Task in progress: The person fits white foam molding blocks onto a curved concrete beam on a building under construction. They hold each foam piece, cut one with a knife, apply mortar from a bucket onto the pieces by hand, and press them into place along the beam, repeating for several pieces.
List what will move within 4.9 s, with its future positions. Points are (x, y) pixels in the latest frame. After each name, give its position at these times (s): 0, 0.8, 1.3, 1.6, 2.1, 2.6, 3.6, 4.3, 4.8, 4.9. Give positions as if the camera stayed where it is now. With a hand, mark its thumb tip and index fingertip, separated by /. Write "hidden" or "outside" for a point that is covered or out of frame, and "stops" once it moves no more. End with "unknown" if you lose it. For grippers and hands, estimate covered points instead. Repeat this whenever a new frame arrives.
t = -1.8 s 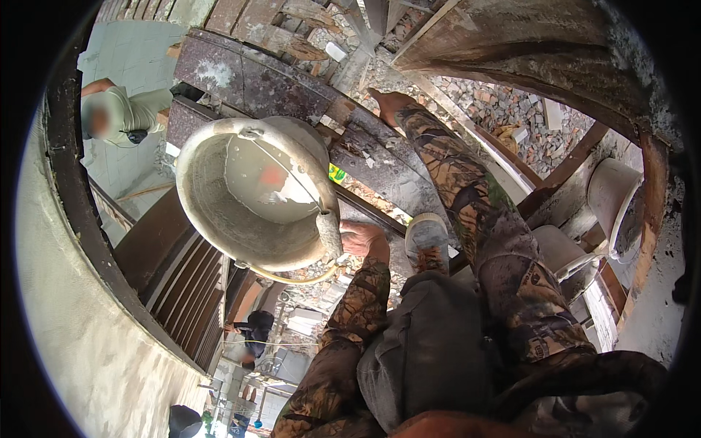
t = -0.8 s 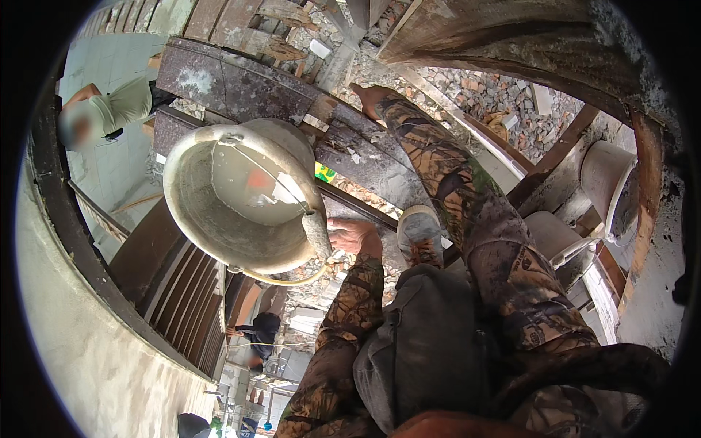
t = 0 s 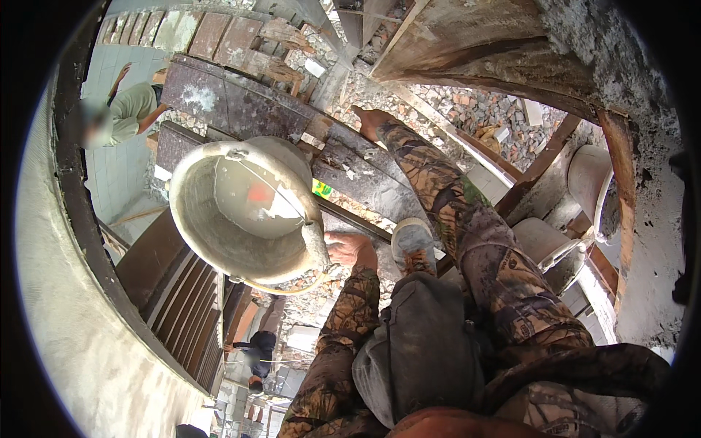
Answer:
small white foam block: hidden hidden hidden hidden hidden hidden hidden (334, 85) (371, 93) (377, 95)
right hand: (366, 131)/(355, 106) (368, 131)/(358, 111) (369, 130)/(359, 111) (368, 129)/(360, 110) (366, 129)/(364, 118) (366, 129)/(365, 120) (368, 118)/(367, 111) (337, 75)/(376, 88) (390, 78)/(412, 91) (403, 83)/(411, 96)

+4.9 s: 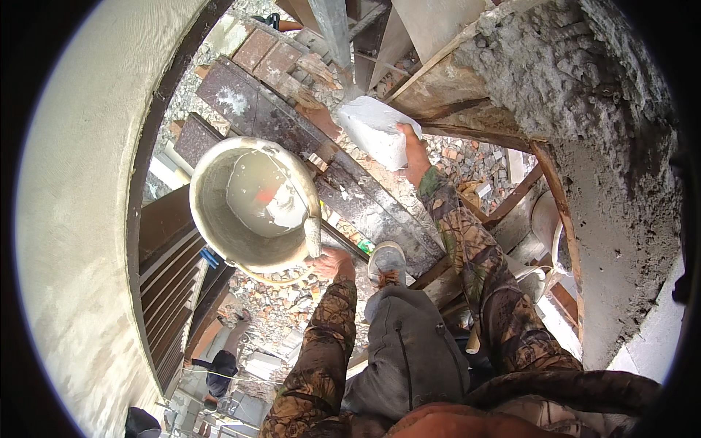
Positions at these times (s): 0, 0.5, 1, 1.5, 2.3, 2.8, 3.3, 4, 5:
small white foam block: (377, 131) (429, 228) (467, 411) hidden hidden hidden hidden hidden hidden
left hand: (314, 243)/(304, 262) (351, 282)/(346, 285) outside/(411, 393) unknown
right hand: (400, 124)/(405, 137) (493, 234)/(445, 232) (544, 392)/(487, 389) unknown

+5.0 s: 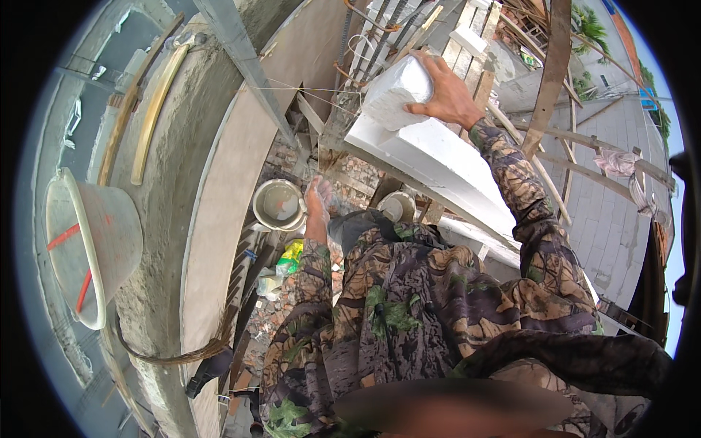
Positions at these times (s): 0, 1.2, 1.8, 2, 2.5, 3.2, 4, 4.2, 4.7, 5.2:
small white foam block: (396, 95) (381, 112) (383, 111) (385, 107) (432, 91) (446, 156) (450, 101) (433, 97) (407, 94) (390, 105)
left hand: (315, 178)/(319, 176) (369, 133)/(373, 131) (368, 133)/(372, 130) (363, 136)/(370, 133) (361, 167)/(369, 168) (409, 140)/(433, 138) (418, 122)/(438, 128) (379, 144)/(395, 145) (349, 152)/(360, 152) (368, 133)/(369, 125)
right hand: (408, 106)/(418, 53) (390, 123)/(401, 71) (392, 120)/(398, 66) (394, 117)/(401, 61) (442, 102)/(480, 43) (490, 129)/(468, 84) (463, 131)/(489, 81) (450, 119)/(468, 65) (425, 110)/(434, 57) (404, 108)/(416, 62)

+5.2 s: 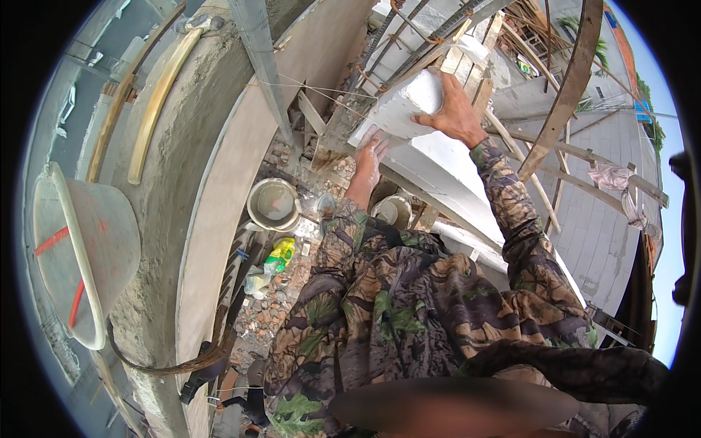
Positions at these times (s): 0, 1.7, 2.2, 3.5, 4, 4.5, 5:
small white foam block: (401, 111) (386, 126) stops
left hand: (374, 137)/(375, 128) (355, 131)/(358, 136) (353, 131)/(358, 138) (354, 130)/(357, 133) (356, 129)/(358, 137) stops
right hand: (417, 116)/(433, 71) (394, 115)/(390, 94) (398, 116)/(384, 99) (398, 112)/(394, 98) (400, 112)/(392, 97) stops

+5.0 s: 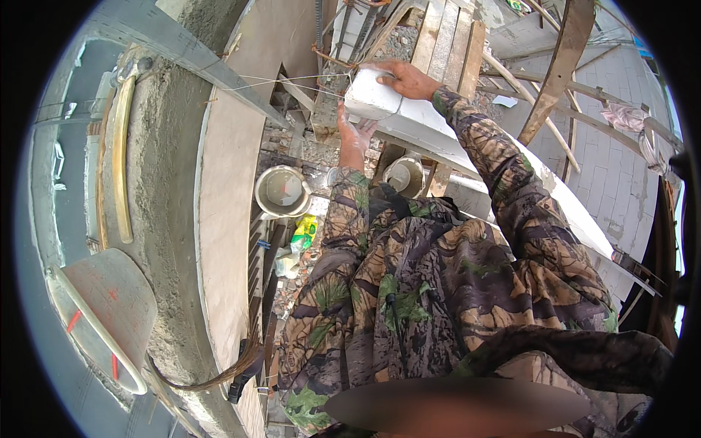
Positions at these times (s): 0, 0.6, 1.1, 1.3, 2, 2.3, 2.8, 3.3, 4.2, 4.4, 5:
small white foam block: (372, 93) (374, 87) (382, 72) (387, 70) (482, 77) (509, 136) (495, 149) (461, 147) (373, 155) (363, 159) (363, 186)
left hand: (339, 102)/(347, 111) (342, 96)/(351, 100) (328, 117)/(338, 119) (323, 140)/(333, 141) (362, 148)/(350, 134) (366, 122)/(367, 101) (365, 113)/(350, 92) (387, 147)/(381, 131) (337, 146)/(343, 127) (315, 168)/(328, 154) (334, 214)/(306, 179)
right hand: (379, 79)/(363, 65) (377, 101)/(368, 55) (396, 85)/(383, 38) (409, 80)/(399, 29) (534, 92)/(542, 40) (560, 171)/(572, 116) (540, 175)/(520, 150) (510, 165)/(480, 148) (418, 173)/(418, 128) (404, 162)/(399, 135) (402, 199)/(390, 161)

